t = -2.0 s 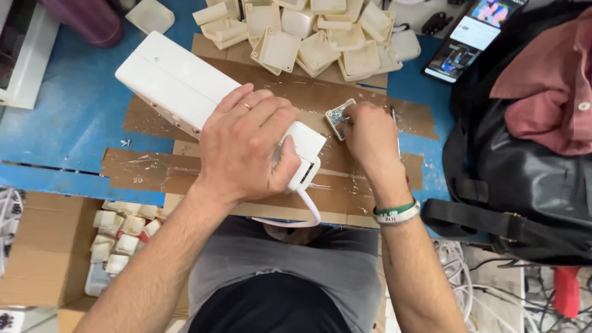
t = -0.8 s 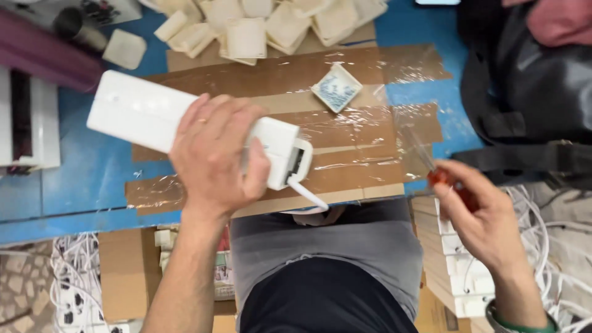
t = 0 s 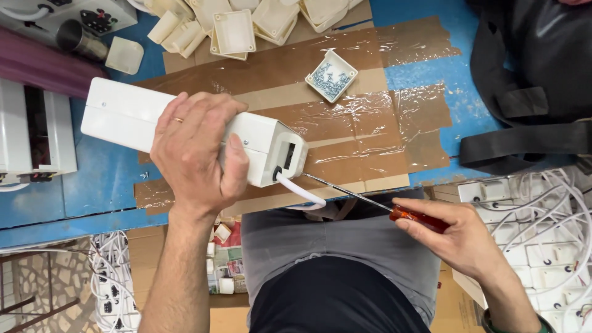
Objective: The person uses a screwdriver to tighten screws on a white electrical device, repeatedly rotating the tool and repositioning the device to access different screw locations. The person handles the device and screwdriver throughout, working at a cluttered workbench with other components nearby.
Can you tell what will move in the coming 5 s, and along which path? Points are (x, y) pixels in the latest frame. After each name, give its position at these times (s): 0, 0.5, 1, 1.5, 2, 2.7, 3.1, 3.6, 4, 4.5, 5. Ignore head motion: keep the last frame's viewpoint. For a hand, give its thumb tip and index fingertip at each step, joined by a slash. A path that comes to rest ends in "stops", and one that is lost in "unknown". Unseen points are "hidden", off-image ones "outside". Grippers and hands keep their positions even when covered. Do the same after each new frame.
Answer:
white box-shaped electrical device with cable: (191, 130) (185, 130) (185, 128) (182, 132) (177, 130) (171, 128) (174, 131) stops
red-handled screwdriver: (377, 204) (378, 207) (373, 203) (365, 206) (357, 209) (356, 219) (357, 219) (356, 212) (358, 208) (355, 212) (355, 214)
left hand: (239, 137)/(238, 111) (240, 134)/(239, 113) (243, 137)/(240, 113) (240, 146)/(240, 115) (229, 147)/(231, 123) (230, 145)/(230, 120) (231, 150)/(232, 124) (230, 147)/(231, 123) stops
right hand: (404, 226)/(398, 203) (403, 227)/(396, 205) (393, 207)/(381, 206) (379, 224)/(383, 199) (370, 237)/(378, 217) (376, 232)/(378, 230) (378, 231)/(379, 229) (371, 235)/(375, 219) (372, 232)/(381, 214) stops

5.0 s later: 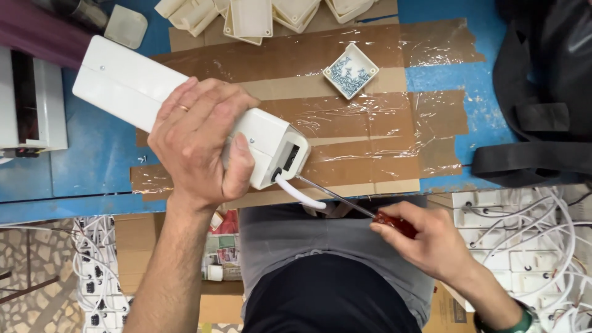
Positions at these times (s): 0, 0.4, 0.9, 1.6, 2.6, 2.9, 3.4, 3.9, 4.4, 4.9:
white box-shaped electrical device with cable: (188, 113) (187, 115) (184, 115) (160, 132) (156, 133) (152, 129) (156, 129) (154, 126) (151, 127) (150, 131)
red-handled screwdriver: (364, 212) (368, 214) (364, 206) (392, 171) (321, 127) (347, 183) (379, 192) (378, 185) (386, 184) (388, 182)
left hand: (247, 136)/(249, 107) (244, 137)/(243, 105) (246, 135)/(242, 108) (231, 150)/(233, 116) (227, 153)/(230, 120) (227, 147)/(231, 117) (226, 149)/(231, 119) (229, 147)/(231, 117) (227, 149)/(226, 117) (227, 150)/(223, 119)
right hand: (379, 227)/(387, 214) (382, 215)/(377, 228) (374, 223)/(383, 207) (378, 211)/(397, 213) (287, 173)/(309, 174) (350, 210)/(353, 193) (397, 223)/(396, 196) (392, 208)/(386, 178) (401, 201)/(394, 188) (411, 189)/(411, 184)

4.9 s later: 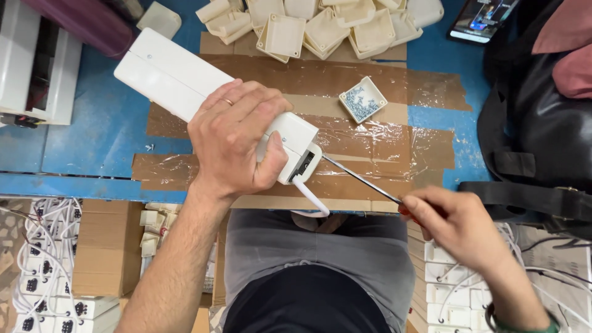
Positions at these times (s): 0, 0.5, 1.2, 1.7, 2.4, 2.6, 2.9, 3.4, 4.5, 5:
white box-shaped electrical device with cable: (216, 106) (218, 105) (216, 103) (216, 108) (213, 105) (215, 106) (216, 105) (212, 105) (212, 113) (207, 113)
red-handled screwdriver: (390, 198) (391, 200) (392, 197) (395, 202) (398, 196) (398, 195) (394, 199) (396, 198) (419, 181) (333, 134)
left hand: (280, 137)/(282, 110) (282, 136)/(286, 108) (282, 137)/(284, 108) (281, 144)/(283, 111) (283, 138)/(284, 106) (281, 141)/(284, 107) (283, 141)/(284, 107) (280, 142)/(281, 106) (274, 144)/(278, 113) (269, 146)/(273, 112)
right hand: (411, 205)/(410, 202) (404, 208)/(401, 207) (398, 214)/(405, 196) (408, 200)/(393, 203) (417, 203)/(422, 202) (416, 209)/(419, 210) (415, 204)/(416, 203) (414, 205)/(413, 209) (402, 218)/(410, 213) (311, 165)/(323, 169)

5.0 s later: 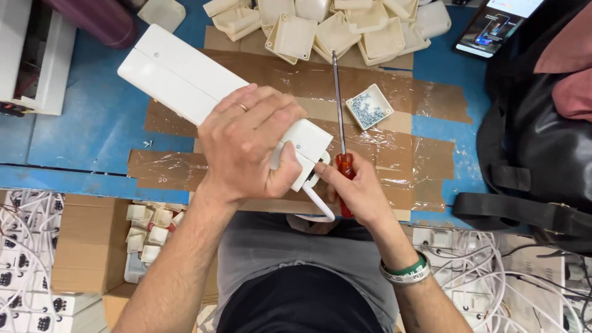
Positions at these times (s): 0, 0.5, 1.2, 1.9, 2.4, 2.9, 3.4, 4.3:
red-handled screwdriver: (342, 137) (345, 137) (383, 216) (390, 210) (392, 211) (392, 208) (401, 208) (400, 206)
left hand: (291, 145)/(297, 112) (289, 145)/(297, 114) (295, 145)/(304, 119) (293, 151)/(306, 121) (302, 221)/(320, 214) (354, 176)/(370, 179) (355, 177)/(370, 176) (358, 176)/(375, 179)
right hand: (319, 166)/(329, 171) (320, 167)/(330, 171) (398, 246)/(395, 222) (398, 234)/(401, 217) (398, 232)/(406, 211) (404, 231)/(415, 205) (424, 236)/(422, 218) (422, 234)/(424, 220)

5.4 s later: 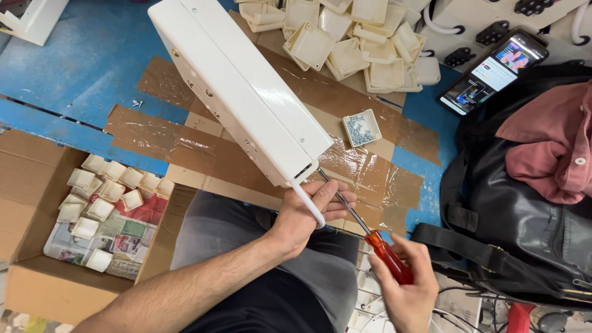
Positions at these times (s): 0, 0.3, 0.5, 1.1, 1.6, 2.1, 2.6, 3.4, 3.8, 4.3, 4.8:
white box-shaped electrical device with cable: (240, 89) (240, 89) (240, 89) (240, 89) (237, 90) (232, 91) stops
left hand: (331, 184)/(347, 194) (330, 182)/(346, 190) (329, 182)/(345, 184) (327, 180)/(343, 182) (307, 165)/(340, 176) (301, 165)/(336, 174) (302, 166)/(337, 175) (301, 167)/(336, 172) (299, 165)/(333, 171) stops
right hand: (376, 255)/(393, 241) (400, 255)/(389, 274) (385, 257)/(387, 243) (400, 251)/(385, 259) (383, 253)/(395, 240) (396, 249)/(398, 230) (391, 248)/(389, 235) (380, 244)/(366, 249) (369, 243)/(382, 228) (371, 242)/(373, 227) (386, 240)/(360, 249)

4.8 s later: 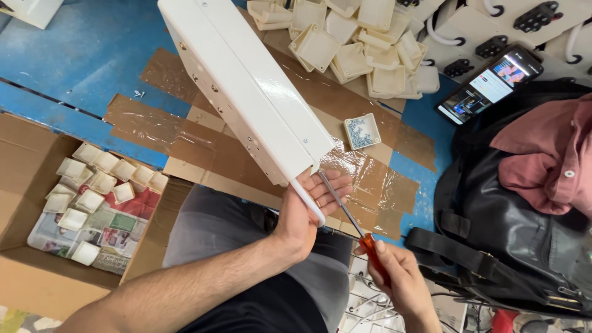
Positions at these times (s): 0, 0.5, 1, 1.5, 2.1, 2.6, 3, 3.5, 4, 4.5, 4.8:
white box-shaped electrical device with cable: (245, 87) (247, 86) (246, 87) (248, 84) (249, 85) (248, 86) (250, 89) (239, 84) (239, 82) (234, 77) (232, 73)
red-handled screwdriver: (359, 230) (363, 229) (365, 228) (368, 226) (367, 225) (367, 226) (369, 225) (361, 227) (353, 233) (362, 251) (362, 250)
left hand: (305, 168)/(336, 174) (306, 167)/(338, 174) (306, 168)/(336, 173) (307, 171)/(339, 172) (309, 170)/(340, 172) (310, 171)/(340, 170) (308, 170)/(340, 172) (302, 168)/(333, 173) (300, 170)/(329, 175) (310, 178)/(328, 177) (316, 184)/(327, 191)
right hand: (386, 245)/(360, 253) (367, 248)/(379, 237) (365, 246)/(381, 236) (375, 249)/(371, 241) (375, 246)/(385, 234) (372, 245)/(384, 238) (378, 245)/(381, 238) (368, 245)/(385, 238) (359, 258)/(360, 249) (366, 278)/(371, 268) (369, 274)/(375, 262)

